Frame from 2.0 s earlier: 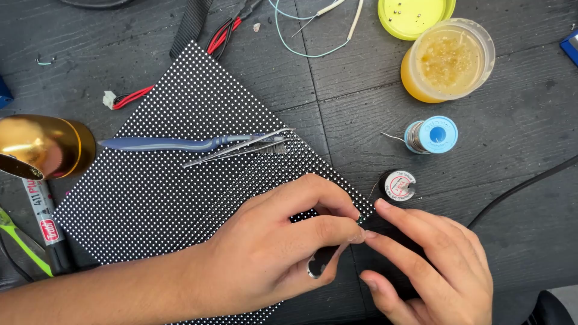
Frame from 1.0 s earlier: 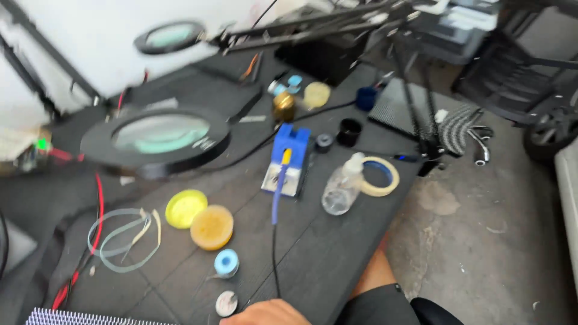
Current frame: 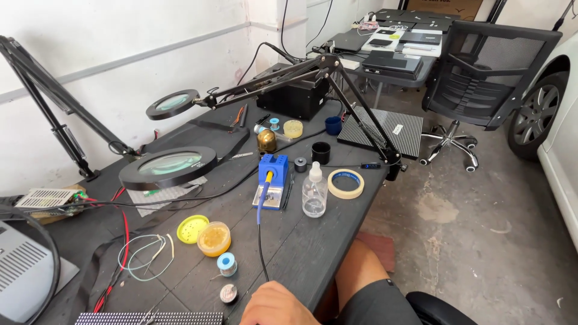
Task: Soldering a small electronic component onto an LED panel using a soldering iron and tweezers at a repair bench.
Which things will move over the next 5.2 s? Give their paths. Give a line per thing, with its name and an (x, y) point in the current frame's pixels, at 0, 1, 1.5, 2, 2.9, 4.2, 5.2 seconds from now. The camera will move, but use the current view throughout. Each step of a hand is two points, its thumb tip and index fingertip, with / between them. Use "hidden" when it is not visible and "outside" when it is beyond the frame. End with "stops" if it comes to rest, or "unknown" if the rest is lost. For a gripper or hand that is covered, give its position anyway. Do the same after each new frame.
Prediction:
left hand: outside/(202, 307) outside outside/(193, 322) (187, 318)/(187, 311) outside/(166, 321) outside/(159, 324) outside

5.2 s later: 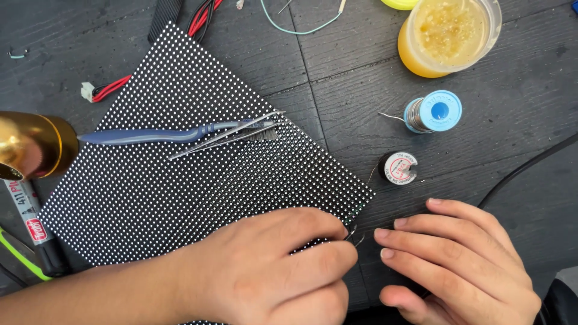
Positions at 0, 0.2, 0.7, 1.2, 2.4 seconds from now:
black tweezers: (312, 245) (317, 244) (328, 244) (328, 245) (301, 266)
left hand: (347, 281)/(348, 258) (351, 278)/(333, 280) (358, 270)/(353, 253) (361, 270)/(345, 261) (341, 251)/(332, 249)

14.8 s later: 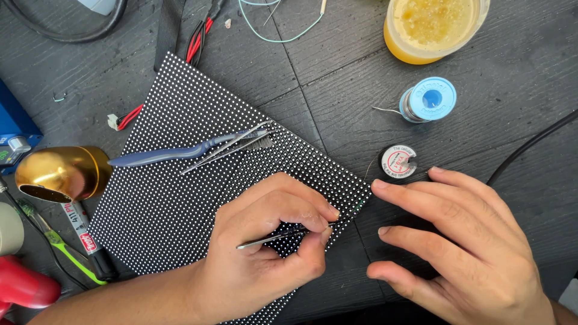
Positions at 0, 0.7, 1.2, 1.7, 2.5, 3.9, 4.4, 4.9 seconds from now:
black tweezers: (283, 236) (284, 237) (283, 236) (267, 229) (284, 267) (292, 255) stops
left hand: (323, 227)/(319, 231) (324, 228)/(320, 232) (322, 227)/(318, 230) (315, 224)/(307, 222) (327, 259)/(325, 235) (330, 243)/(333, 228) stops

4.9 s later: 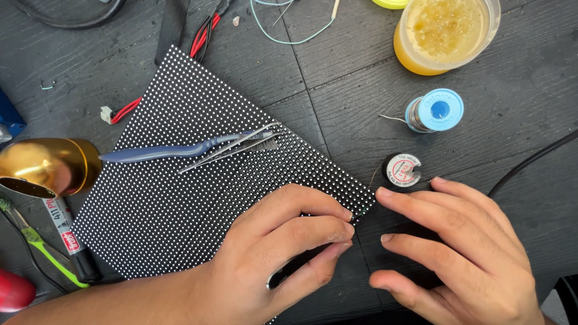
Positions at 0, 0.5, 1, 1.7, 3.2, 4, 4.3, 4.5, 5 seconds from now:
black tweezers: (303, 259) (303, 259) (302, 250) (294, 238) (287, 230) stops
left hand: (344, 249)/(348, 234) (343, 248)/(347, 233) (341, 242)/(346, 230) (334, 233)/(341, 224) (331, 229)/(329, 227) stops

